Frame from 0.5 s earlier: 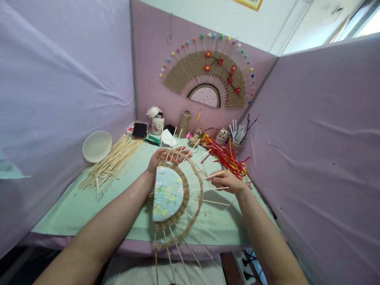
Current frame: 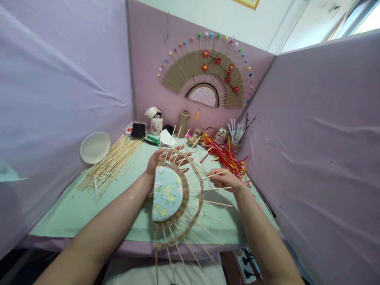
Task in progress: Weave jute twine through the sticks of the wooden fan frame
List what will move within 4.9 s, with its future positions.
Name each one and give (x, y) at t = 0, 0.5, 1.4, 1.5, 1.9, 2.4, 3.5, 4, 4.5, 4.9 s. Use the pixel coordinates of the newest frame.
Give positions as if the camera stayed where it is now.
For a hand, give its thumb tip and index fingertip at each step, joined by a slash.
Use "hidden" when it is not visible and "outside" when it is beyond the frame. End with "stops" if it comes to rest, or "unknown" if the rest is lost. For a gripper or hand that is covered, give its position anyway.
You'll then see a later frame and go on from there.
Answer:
wooden stick fan frame with floral center: (179, 196) (179, 196) (178, 196) (178, 196) (177, 195) (176, 196) (176, 197) (177, 196) (171, 159) (167, 164)
strand of jute twine: (207, 176) (214, 162) (209, 189) (206, 196) (204, 195) (202, 193) (215, 195) (214, 194) (203, 163) (190, 169)
left hand: (165, 149)/(183, 145) (164, 149)/(183, 146) (157, 145)/(182, 147) (154, 144)/(183, 149) (162, 148)/(183, 152) (179, 160)/(192, 164) (177, 159)/(192, 166) (166, 174)/(170, 174) (156, 144)/(161, 142) (154, 149)/(160, 146)
right hand: (212, 177)/(208, 178) (220, 163)/(219, 163) (213, 190)/(211, 190) (209, 199)/(207, 199) (208, 199)/(206, 198) (205, 197)/(203, 198) (228, 193)/(219, 200) (230, 193)/(215, 198) (232, 153)/(203, 161) (207, 156)/(187, 166)

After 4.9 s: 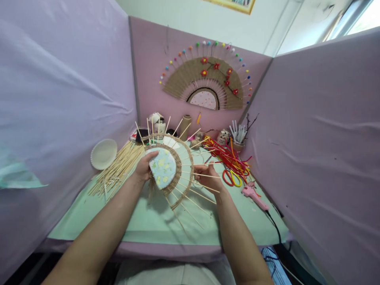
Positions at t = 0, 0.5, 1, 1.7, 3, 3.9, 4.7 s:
wooden stick fan frame with floral center: (172, 167) (170, 166) (167, 164) (166, 160) (166, 159) (164, 154) (173, 157)
strand of jute twine: (195, 171) (199, 166) (211, 164) (204, 165) (199, 170) (204, 165) (197, 170)
left hand: (159, 153)/(165, 151) (157, 153)/(162, 150) (155, 152)/(159, 149) (151, 150)/(156, 148) (152, 150)/(156, 148) (147, 147)/(152, 146) (164, 155)/(164, 154)
right hand: (211, 158)/(192, 169) (218, 159)/(198, 166) (228, 158)/(215, 163) (219, 159)/(206, 164) (217, 164)/(200, 169) (219, 159)/(207, 165) (197, 169)/(196, 169)

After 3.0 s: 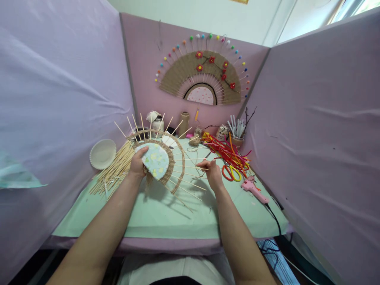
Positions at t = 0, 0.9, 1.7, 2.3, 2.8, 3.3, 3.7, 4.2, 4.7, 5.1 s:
wooden stick fan frame with floral center: (163, 156) (161, 151) (171, 154) (168, 147) (160, 142) (161, 143) (161, 144) (162, 140) (160, 139) (159, 140)
strand of jute twine: (197, 165) (201, 161) (194, 166) (200, 161) (206, 161) (211, 160) (212, 161) (199, 163) (196, 164) (207, 162)
left hand: (149, 148)/(153, 145) (144, 145)/(149, 143) (161, 153)/(162, 151) (163, 154)/(162, 151) (155, 149)/(154, 146) (156, 150)/(155, 147) (156, 150)/(155, 146) (157, 148)/(156, 142) (154, 146)/(153, 141) (154, 147)/(152, 141)
right hand: (214, 158)/(198, 165) (216, 154)/(204, 161) (194, 165)/(193, 165) (201, 162)/(198, 161) (211, 160)/(208, 159) (217, 157)/(215, 161) (219, 157)/(215, 161) (217, 156)/(199, 162) (214, 158)/(195, 163) (218, 158)/(209, 162)

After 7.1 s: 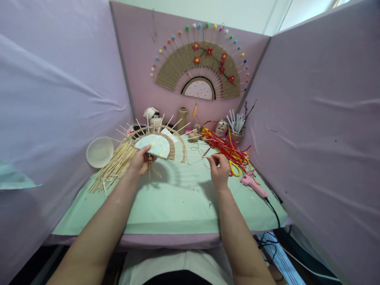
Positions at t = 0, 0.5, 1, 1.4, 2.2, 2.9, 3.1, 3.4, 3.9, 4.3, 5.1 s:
wooden stick fan frame with floral center: (157, 141) (169, 146) (177, 151) (176, 151) (184, 157) (186, 158) (185, 158) (184, 158) (184, 160) (186, 149) (182, 149)
strand of jute twine: (204, 158) (203, 158) (198, 163) (197, 162) (204, 166) (206, 174) (206, 174) (205, 174) (205, 167) (208, 162) (203, 162)
left hand: (152, 147)/(151, 144) (162, 151)/(163, 148) (169, 155)/(170, 152) (169, 156)/(169, 153) (175, 161)/(174, 165) (210, 178)/(209, 173) (208, 179)/(209, 173) (206, 180)/(205, 173) (185, 164)/(196, 166) (188, 162)/(198, 158) (183, 166)/(194, 161)
right hand: (210, 157)/(210, 158) (204, 159)/(204, 160) (198, 161)/(200, 163) (202, 159)/(204, 159) (205, 156)/(202, 153) (206, 156)/(201, 153) (205, 156)/(200, 153) (205, 156)/(199, 153) (204, 158)/(199, 154) (209, 157)/(208, 159) (202, 159)/(205, 160)

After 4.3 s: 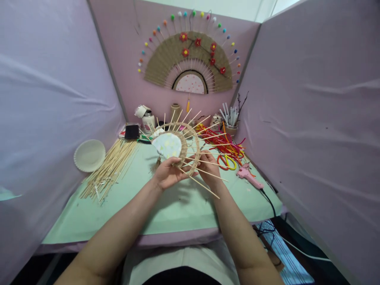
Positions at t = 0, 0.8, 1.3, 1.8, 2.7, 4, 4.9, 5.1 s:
wooden stick fan frame with floral center: (177, 146) (173, 147) (155, 139) (159, 140) (177, 149) (175, 149) (163, 146) (167, 146)
left hand: (180, 160)/(190, 156) (176, 164)/(187, 158) (163, 157)/(173, 149) (164, 158)/(174, 153) (173, 167)/(183, 162) (172, 176)/(182, 154) (164, 168)/(174, 151) (166, 170)/(175, 154)
right hand: (201, 154)/(200, 155) (194, 156)/(198, 157) (205, 151)/(207, 155) (209, 151)/(213, 150) (199, 156)/(203, 152) (200, 155)/(204, 152) (213, 151)/(214, 151) (214, 150)/(215, 150)

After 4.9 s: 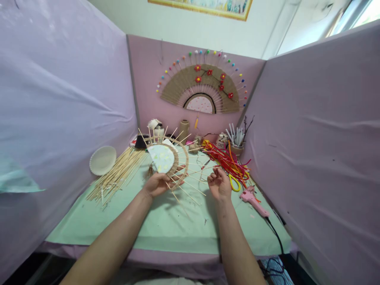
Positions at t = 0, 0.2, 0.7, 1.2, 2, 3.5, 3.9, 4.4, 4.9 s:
wooden stick fan frame with floral center: (170, 158) (174, 159) (180, 165) (174, 161) (176, 163) (174, 168) (181, 174) (177, 173) (171, 177)
strand of jute twine: (208, 169) (209, 170) (203, 168) (197, 168) (200, 168) (211, 169) (204, 170) stops
left hand: (169, 180)/(180, 164) (170, 182)/(181, 167) (171, 190)/(186, 171) (167, 185)/(183, 171) (162, 177)/(180, 164) (157, 180)/(177, 169) (163, 186)/(183, 175) (158, 185)/(180, 173) (151, 189)/(173, 178)
right hand: (218, 169)/(219, 168) (219, 168)/(220, 168) (209, 171)/(211, 166) (203, 170)/(203, 165) (204, 171)/(206, 165) (214, 168)/(213, 168) (204, 169)/(204, 171) (208, 167)/(209, 172) (209, 168)/(209, 171)

